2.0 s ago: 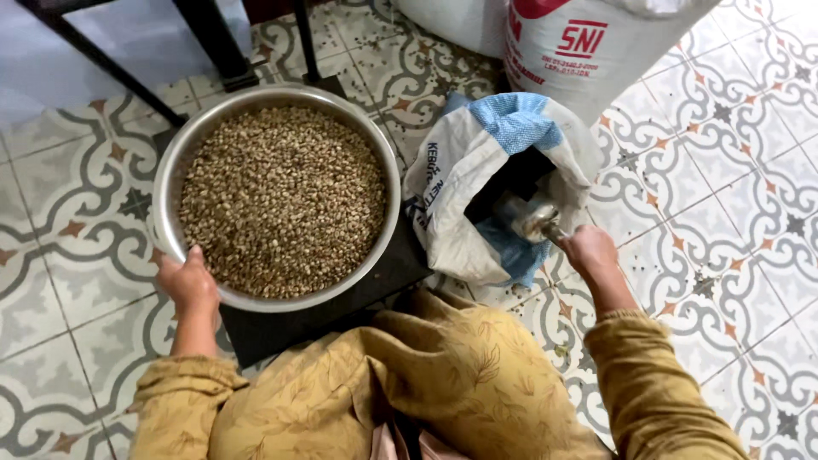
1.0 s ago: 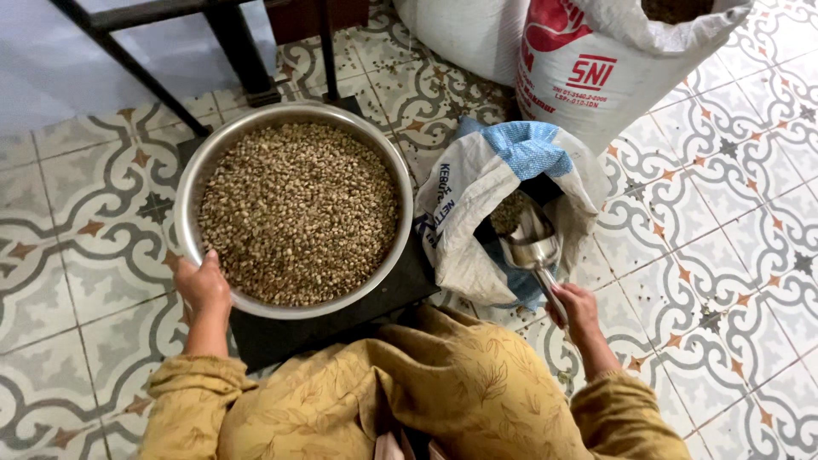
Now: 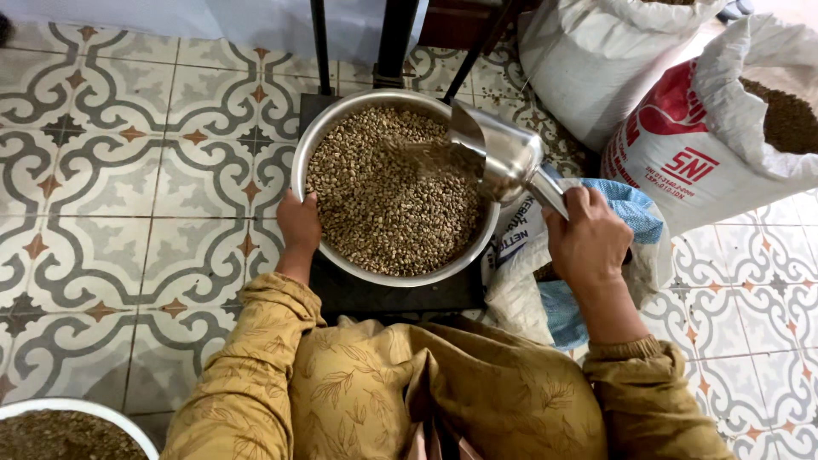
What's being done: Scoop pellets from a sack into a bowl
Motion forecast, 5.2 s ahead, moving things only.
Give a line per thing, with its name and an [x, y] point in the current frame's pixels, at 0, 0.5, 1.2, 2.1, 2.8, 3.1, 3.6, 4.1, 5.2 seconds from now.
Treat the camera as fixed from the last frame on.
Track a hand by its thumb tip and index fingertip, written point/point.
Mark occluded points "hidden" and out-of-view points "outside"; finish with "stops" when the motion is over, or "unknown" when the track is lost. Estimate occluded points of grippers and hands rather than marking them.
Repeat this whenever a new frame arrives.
metal scoop: [501, 156] [592, 313] [573, 271] [594, 332] [473, 182] [532, 183] [636, 303] [621, 263] [567, 288]
right hand: [549, 207]/[572, 202] [649, 374]/[644, 371] [580, 303]/[570, 290] [626, 408]/[615, 410] [528, 234]/[545, 224] [593, 258]/[602, 250] [663, 326]/[672, 351] [622, 279]/[625, 286] [581, 321]/[571, 323]

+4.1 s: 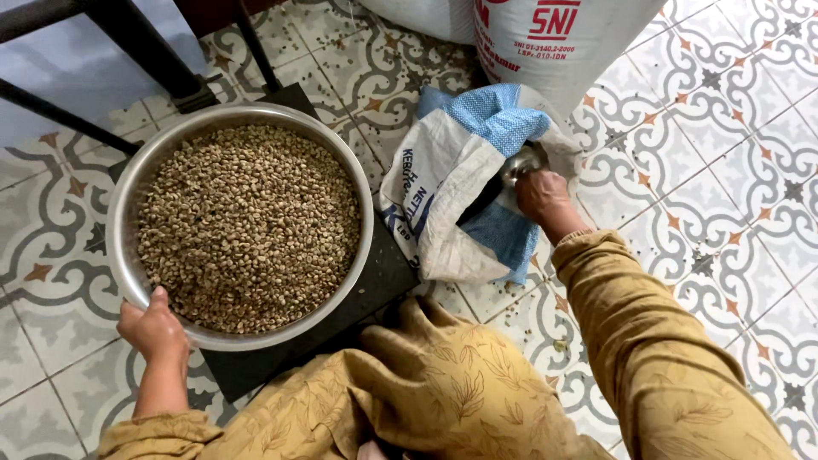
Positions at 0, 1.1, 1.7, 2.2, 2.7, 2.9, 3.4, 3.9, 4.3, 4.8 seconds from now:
metal scoop: [521, 166] [482, 219] [550, 242] [368, 255] [431, 237] [521, 252] [494, 201] [495, 202] [533, 228] [450, 267]
left hand: [159, 288]/[152, 291] [164, 286]/[154, 285] [171, 273]/[163, 283] [170, 271]/[160, 278] [165, 274]/[162, 285] [167, 276]/[164, 293] [164, 288]/[154, 289] [171, 282]/[151, 291] [178, 276]/[156, 285] [173, 271]/[166, 282]
right hand: [528, 183]/[536, 187] [508, 245]/[501, 252] [609, 315]/[596, 317] [455, 281]/[455, 269] [520, 284]/[525, 265] [605, 287]/[610, 282] [525, 219]/[522, 225] [516, 229]/[513, 237] [581, 281]/[576, 285] [542, 326]/[534, 310]

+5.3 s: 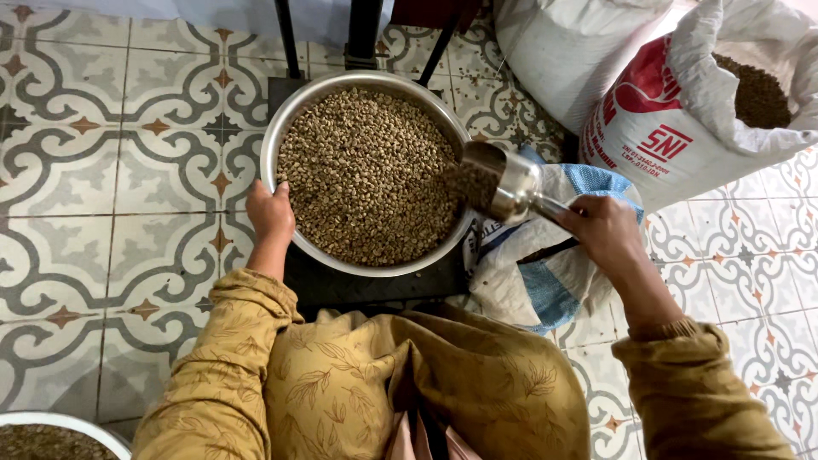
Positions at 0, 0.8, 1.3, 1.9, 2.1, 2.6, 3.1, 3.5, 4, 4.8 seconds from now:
metal scoop: [502, 184] [594, 290] [554, 270] [562, 270] [579, 284] [560, 263] [481, 180] [600, 300] [604, 262] [519, 276]
right hand: [557, 213]/[567, 218] [647, 332]/[650, 335] [561, 269]/[563, 280] [583, 307]/[574, 308] [606, 349]/[592, 346] [630, 338]/[614, 337] [549, 238]/[560, 222] [685, 364]/[679, 357] [632, 281]/[626, 294] [537, 264]/[531, 270]

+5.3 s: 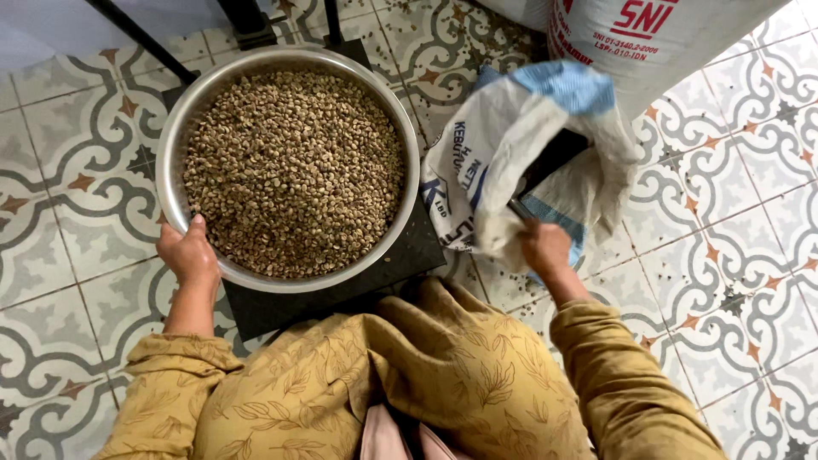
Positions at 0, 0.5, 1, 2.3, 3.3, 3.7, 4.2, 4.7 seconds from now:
metal scoop: [519, 208] [519, 208] [519, 208] hidden [606, 267] [452, 213] [359, 112] [616, 274]
small white and blue woven sack: [530, 166] [561, 153] [547, 180] [526, 192] stops
right hand: [512, 240]/[524, 241] [621, 226]/[614, 230] [504, 257]/[497, 253] [521, 216]/[531, 212] [630, 369]/[640, 332] [526, 277]/[528, 250] [447, 169]/[453, 140] [672, 346]/[682, 329]

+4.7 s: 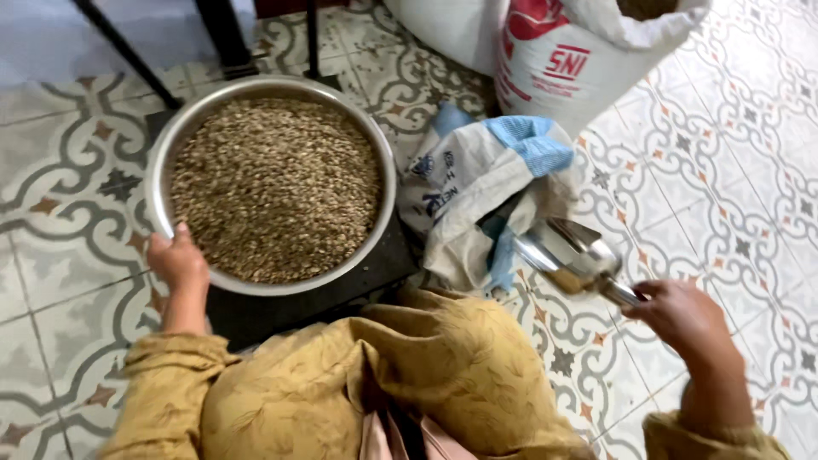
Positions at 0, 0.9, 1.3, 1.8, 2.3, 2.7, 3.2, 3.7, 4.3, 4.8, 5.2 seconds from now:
metal scoop: [573, 258] [533, 211] [535, 220] [537, 232] [539, 245] [575, 257] [399, 184] [488, 132] [521, 134] [522, 175] [519, 216]
small white and blue woven sack: [488, 202] [488, 202] [488, 202] [488, 202] [488, 202] [488, 202] [488, 202] [488, 202] [482, 178] [470, 191] [470, 191]
right hand: [622, 311]/[628, 298] [550, 204]/[553, 203] [510, 227]/[515, 227] [496, 225]/[503, 231] [549, 298]/[552, 289] [609, 334]/[612, 308] [466, 219]/[470, 200] [555, 198]/[564, 174] [559, 169]/[569, 169] [557, 198]/[573, 209] [529, 221]/[536, 236]

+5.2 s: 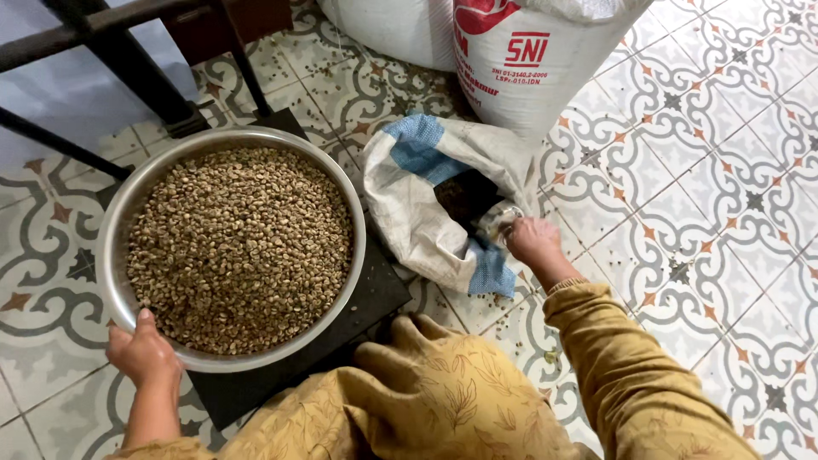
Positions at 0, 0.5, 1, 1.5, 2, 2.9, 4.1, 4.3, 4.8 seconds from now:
metal scoop: [501, 222] [457, 193] [486, 216] [450, 210] [304, 148] [489, 204] [485, 224] [499, 226] [307, 250]
left hand: [144, 311]/[140, 315] [137, 314]/[139, 323] [147, 307]/[125, 306] [158, 295]/[140, 305] [151, 299]/[139, 306] [143, 317]/[137, 319] [141, 316]/[135, 323] [146, 308]/[137, 319] [144, 303]/[147, 314]
right hand: [511, 227]/[522, 241] [464, 218]/[468, 218] [510, 260]/[514, 250] [506, 264]/[511, 237] [389, 177]/[373, 143] [511, 202]/[510, 207] [518, 272]/[522, 267] [535, 282]/[544, 269] [377, 270]/[386, 244]

